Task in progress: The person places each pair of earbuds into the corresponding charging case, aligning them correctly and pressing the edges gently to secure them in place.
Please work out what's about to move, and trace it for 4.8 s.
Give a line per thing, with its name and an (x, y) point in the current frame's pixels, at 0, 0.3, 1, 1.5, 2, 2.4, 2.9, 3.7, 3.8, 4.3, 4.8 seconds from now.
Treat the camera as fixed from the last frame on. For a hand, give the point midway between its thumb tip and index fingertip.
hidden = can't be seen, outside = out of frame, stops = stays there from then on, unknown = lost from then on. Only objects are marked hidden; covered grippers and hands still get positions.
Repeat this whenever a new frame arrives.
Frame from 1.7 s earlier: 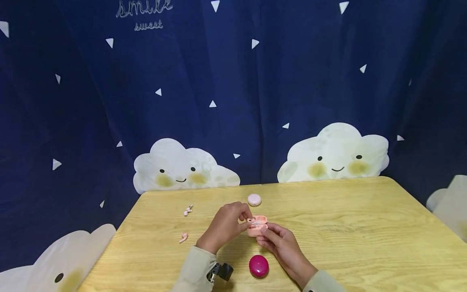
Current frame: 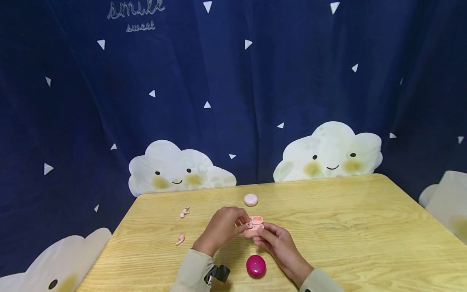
left hand: (250, 225) (250, 225) (251, 225) (251, 225) (250, 224) (249, 223) (245, 221) (205, 213) (197, 214) (184, 220) (186, 218)

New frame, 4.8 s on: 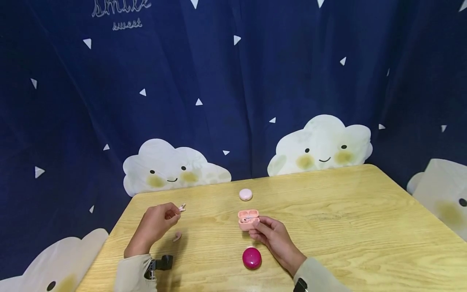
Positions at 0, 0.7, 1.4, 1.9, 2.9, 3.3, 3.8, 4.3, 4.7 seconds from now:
left hand: (181, 216) (181, 212) (180, 214) (181, 215) (180, 227) (182, 230) (182, 234) stops

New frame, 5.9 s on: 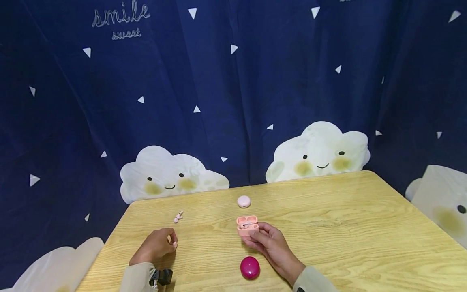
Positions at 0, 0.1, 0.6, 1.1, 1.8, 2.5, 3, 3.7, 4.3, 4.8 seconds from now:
peach-pink earbud: (175, 244) (174, 244) (174, 244) (176, 240) (183, 238) (195, 237) (197, 236) (213, 223) (223, 214) (230, 206)
left hand: (176, 244) (176, 244) (177, 245) (178, 243) (185, 241) (193, 240) (197, 238) (210, 227) (223, 219) (235, 209)

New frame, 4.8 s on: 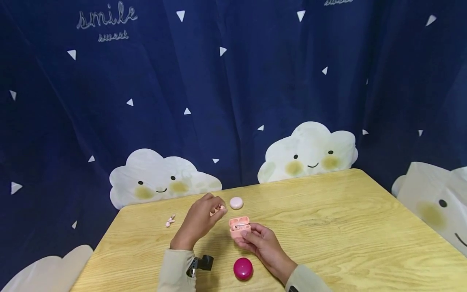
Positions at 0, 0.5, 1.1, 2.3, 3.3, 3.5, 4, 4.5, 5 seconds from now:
peach-pink earbud: (222, 208) (223, 208) (233, 212) (239, 219) (242, 222) (242, 223) hidden hidden hidden
left hand: (227, 210) (229, 209) (238, 214) (242, 221) (246, 225) (246, 226) (246, 227) (247, 226) (247, 223)

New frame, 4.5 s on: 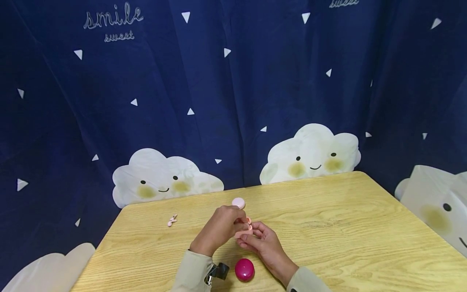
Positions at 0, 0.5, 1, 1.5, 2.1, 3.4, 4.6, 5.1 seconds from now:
left hand: (249, 226) (250, 223) (249, 223) (250, 224) (250, 224) (248, 220) (232, 216) (231, 222)

